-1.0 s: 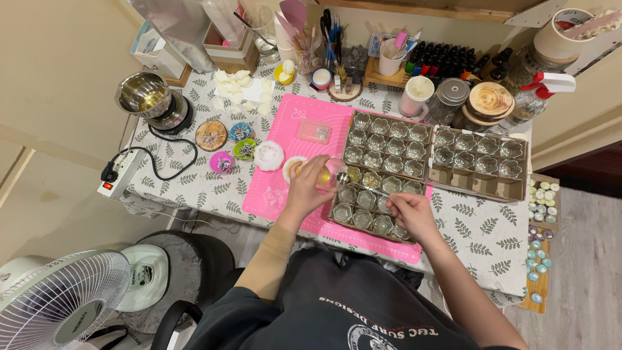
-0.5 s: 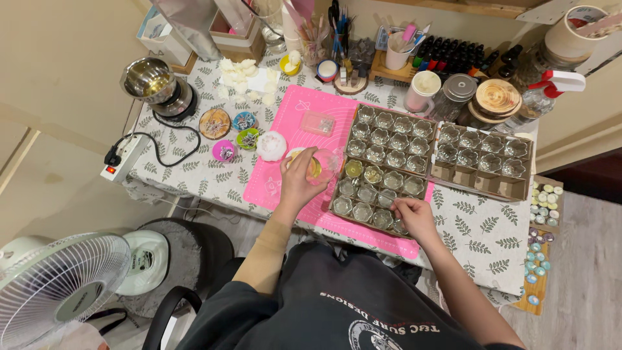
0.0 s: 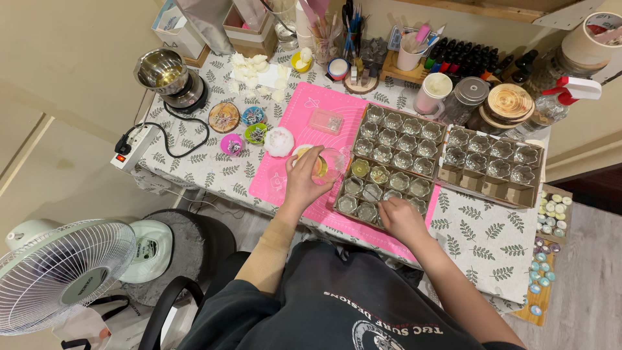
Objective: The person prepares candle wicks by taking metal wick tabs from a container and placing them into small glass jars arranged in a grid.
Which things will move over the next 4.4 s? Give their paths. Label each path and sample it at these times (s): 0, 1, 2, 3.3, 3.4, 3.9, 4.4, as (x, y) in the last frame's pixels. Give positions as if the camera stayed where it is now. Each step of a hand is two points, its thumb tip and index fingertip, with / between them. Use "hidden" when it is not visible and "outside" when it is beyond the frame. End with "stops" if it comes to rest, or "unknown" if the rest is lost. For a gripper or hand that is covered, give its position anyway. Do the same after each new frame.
clear plastic cup of yellow wax: (328, 165) (341, 168) (344, 174) (358, 176) (362, 177) (370, 176) (374, 178)
long metal spoon: (369, 197) (358, 192) (381, 191) (399, 197) (391, 193) (382, 193) (392, 197)
left hand: (333, 182)/(322, 149) (342, 188)/(342, 154) (345, 189)/(343, 156) (356, 192)/(357, 160) (359, 193)/(362, 161) (367, 196)/(373, 163) (367, 196)/(373, 161)
right hand: (380, 207)/(385, 209) (366, 185)/(369, 187) (409, 198)/(404, 209) (420, 209)/(417, 214) (408, 204)/(407, 206) (393, 191)/(389, 199) (414, 200)/(409, 210)

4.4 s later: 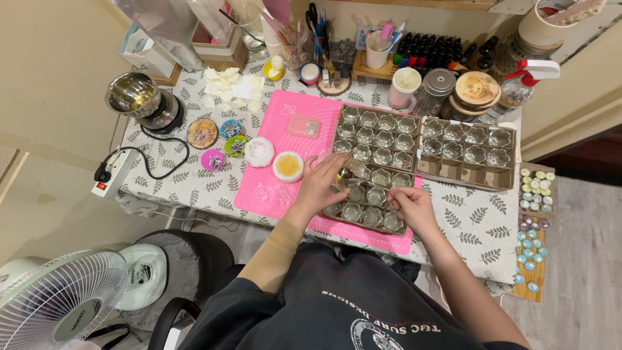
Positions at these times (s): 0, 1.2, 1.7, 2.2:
long metal spoon: (372, 190) (389, 199) (378, 188) (372, 187)
left hand: (347, 191)/(346, 157) (346, 191)/(343, 157) (353, 195)/(355, 160) (355, 197)/(361, 163)
right hand: (394, 190)/(390, 200) (412, 220)/(414, 222) (394, 197)/(395, 201) (383, 190)/(380, 198)

